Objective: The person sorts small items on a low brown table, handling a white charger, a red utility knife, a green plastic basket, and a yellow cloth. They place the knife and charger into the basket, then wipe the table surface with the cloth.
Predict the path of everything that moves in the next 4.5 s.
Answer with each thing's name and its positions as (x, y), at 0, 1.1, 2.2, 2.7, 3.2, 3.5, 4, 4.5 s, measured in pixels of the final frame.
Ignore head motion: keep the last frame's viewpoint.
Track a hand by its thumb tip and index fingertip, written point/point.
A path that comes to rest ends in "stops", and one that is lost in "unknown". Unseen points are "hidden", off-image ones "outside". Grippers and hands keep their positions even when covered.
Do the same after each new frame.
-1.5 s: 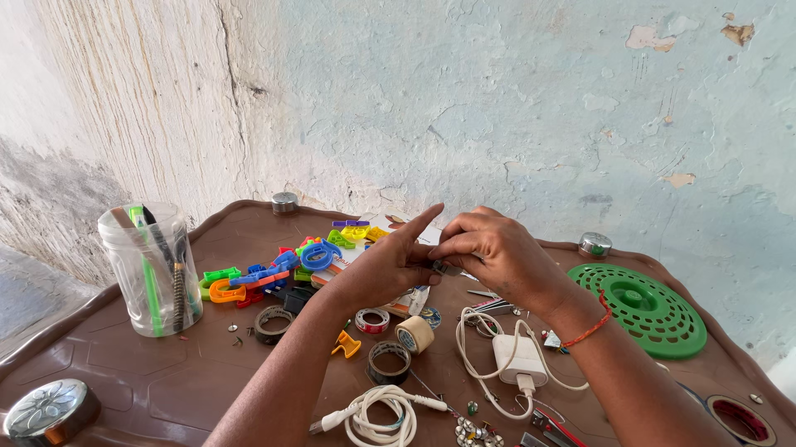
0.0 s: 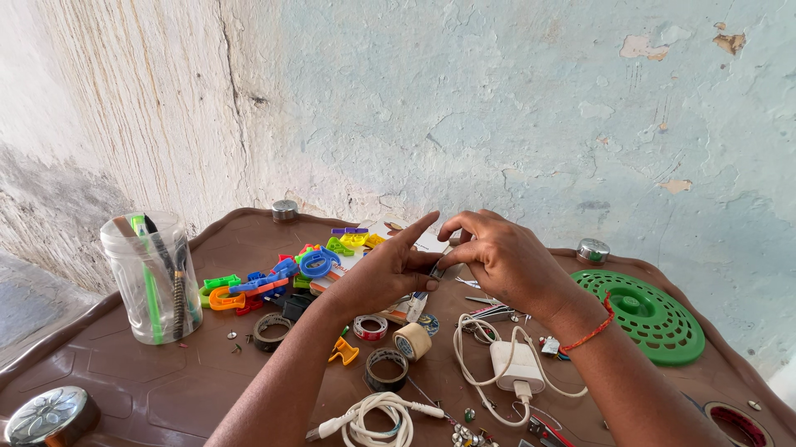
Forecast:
small white and blue staple box: (439, 267) (441, 259) (445, 255) (453, 263) (444, 256) (442, 259) (443, 245) (440, 247)
thin strip of staples: (478, 299) (478, 299) (478, 299) (469, 292) (453, 271) hidden hidden hidden
left hand: (433, 285)/(435, 213) (430, 277)/(425, 204) (437, 275)/(435, 207) (446, 283)/(449, 216) (443, 280)/(449, 233) (444, 280)/(451, 241) (446, 258)/(447, 232) (434, 246)/(445, 238)
right hand: (462, 258)/(441, 266) (474, 240)/(447, 238) (512, 308)/(495, 301) (476, 304)/(473, 294) (461, 264)/(454, 269) (454, 259)/(453, 254) (459, 239)/(445, 229) (447, 242)/(436, 226)

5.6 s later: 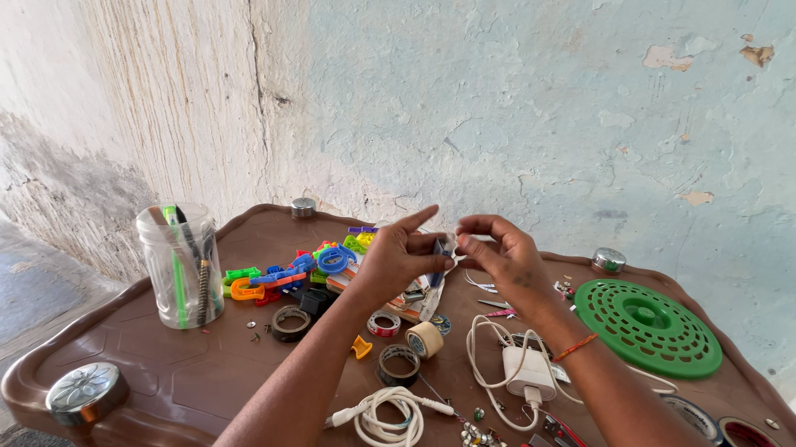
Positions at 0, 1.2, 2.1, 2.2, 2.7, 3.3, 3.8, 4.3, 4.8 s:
small white and blue staple box: (444, 252) (458, 265) (466, 307) stops
worn staple box with blue oval logo: (413, 296) hidden (405, 290) (405, 289) (443, 270) (437, 260) (441, 261) (443, 255) (435, 254)
left hand: (449, 265)/(435, 208) (452, 273)/(445, 225) (384, 297)/(413, 286) (386, 295)/(415, 283) (442, 285)/(448, 257) (424, 264)/(442, 238) (423, 259)/(453, 235) (433, 260)/(446, 213) (424, 257)/(431, 213)
right hand: (465, 240)/(460, 229) (449, 271)/(444, 254) (459, 325)/(458, 313) (451, 300)/(451, 294) (456, 266)/(442, 273) (453, 267)/(439, 272) (452, 264)/(436, 272) (449, 262)/(433, 267) (444, 264)/(436, 268)

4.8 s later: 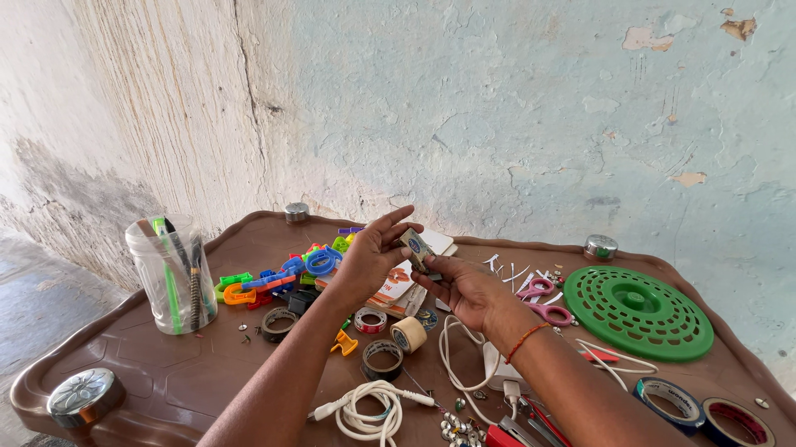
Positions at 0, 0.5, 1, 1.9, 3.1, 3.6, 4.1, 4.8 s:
worn staple box with blue oval logo: (417, 248) (407, 261) (408, 264) (392, 235) (377, 258) hidden hidden hidden
silver block of staples: (434, 277) hidden hidden (419, 266) (392, 263) (404, 245) (397, 236) (394, 230)
left hand: (408, 253)/(413, 209) (403, 281)/(410, 248) (402, 276)/(411, 249) (390, 250)/(381, 230) (361, 276)/(358, 269) (408, 241)/(407, 242) (397, 239)/(398, 243) (400, 239)/(402, 230)
right hand: (431, 258)/(423, 262) (431, 260)/(428, 261) (434, 267)/(434, 268) (412, 261)/(408, 268) (392, 274)/(407, 274) (424, 250)/(418, 251) (407, 246)/(409, 234) (410, 233)/(412, 223)

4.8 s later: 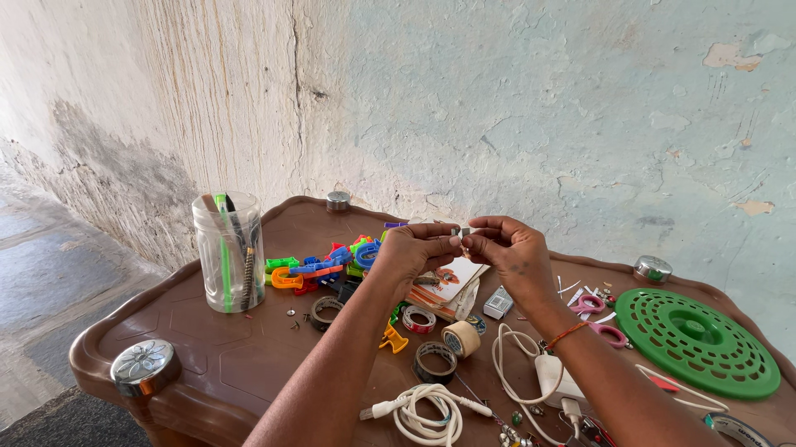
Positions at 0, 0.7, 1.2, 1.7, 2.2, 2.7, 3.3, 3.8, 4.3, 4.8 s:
worn staple box with blue oval logo: hidden hidden hidden (421, 265) (427, 243) (443, 241) (452, 241) (453, 233) stops
silver block of staples: (461, 232) (455, 232) (458, 232) (454, 262) (439, 277) (434, 284) stops
left hand: (454, 240)/(455, 231) (453, 239)/(455, 232) (454, 237)/(453, 229) (416, 285)/(417, 257) (428, 260)/(426, 232) (438, 251)/(458, 214) (451, 244)/(475, 213) (446, 234)/(468, 196) (437, 228)/(448, 191) (444, 232)/(456, 196)
right hand: (470, 236)/(470, 226) (464, 236)/(462, 236) (463, 237)/(459, 233) (456, 265)/(453, 266) (445, 280)/(445, 275) (468, 245)/(453, 248) (464, 243)/(457, 250) (465, 246)/(455, 251) (460, 243)/(453, 245) (454, 238)/(446, 243)

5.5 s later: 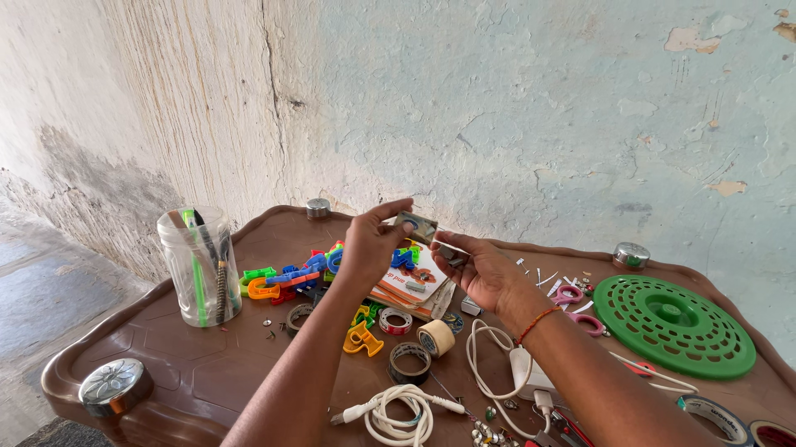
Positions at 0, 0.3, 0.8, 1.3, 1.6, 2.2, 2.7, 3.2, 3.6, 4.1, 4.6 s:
worn staple box with blue oval logo: (417, 227) (429, 238) (432, 236) (427, 235) (427, 230) (431, 233) (434, 235) (413, 223) hidden hidden hidden
short grey staple strips: (451, 256) (445, 256) (450, 263) (444, 262) (442, 263) (439, 267) (437, 265) (435, 268) (426, 248) (436, 244) (425, 256)
left hand: (413, 225)/(415, 200) (428, 235)/(444, 210) (433, 242)/(442, 216) (422, 233)/(434, 210) (427, 229)/(434, 204) (442, 236)/(454, 202) (426, 230)/(446, 197) (402, 210)/(419, 184) (408, 228)/(407, 234) (421, 242)/(419, 252) (422, 247)/(420, 256)
right hand: (446, 235)/(438, 239) (444, 237)/(439, 244) (442, 243)/(438, 250) (439, 242)/(434, 248) (442, 239)/(434, 246) (436, 247)/(426, 256) (438, 245)/(427, 255) (430, 248)/(422, 255) (429, 249)/(424, 256) (440, 247)/(434, 239) (434, 254)/(427, 250)

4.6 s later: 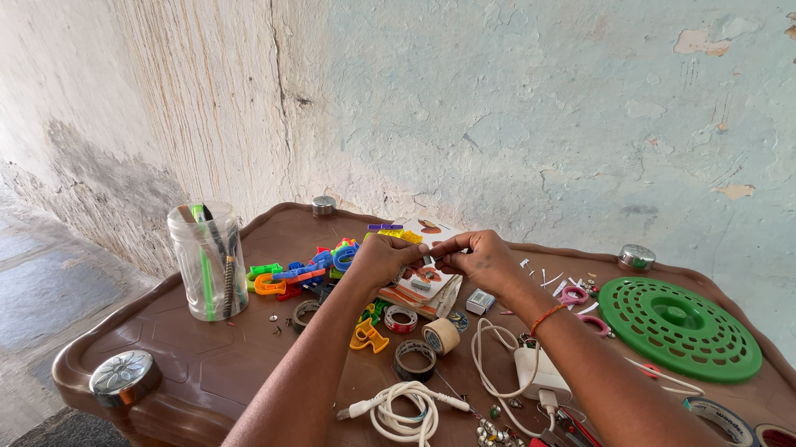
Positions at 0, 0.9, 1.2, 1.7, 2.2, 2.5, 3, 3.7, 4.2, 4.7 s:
worn staple box with blue oval logo: hidden hidden hidden (404, 277) (405, 272) (403, 264) (401, 248) (431, 239) (431, 233) (430, 239)
short grey staple strips: (429, 258) (428, 266) (432, 264) (439, 245) (432, 252) (434, 246) (423, 231) hidden hidden hidden
left hand: (427, 249)/(425, 258) (429, 262)/(418, 265) (434, 264)/(426, 267) (432, 260)/(428, 263) (428, 254)/(426, 260) (415, 230)/(426, 254) (389, 225)/(402, 222) (426, 235)/(425, 229) (426, 229)/(423, 225) (434, 254)/(430, 220)
right hand: (439, 257)/(432, 252) (436, 260)/(432, 248) (437, 257)/(436, 244) (462, 236)/(458, 234) (439, 256)/(437, 255) (440, 249)/(438, 248) (427, 244)/(426, 234) (451, 234)/(453, 234) (457, 233)/(445, 235) (442, 241)/(438, 232)

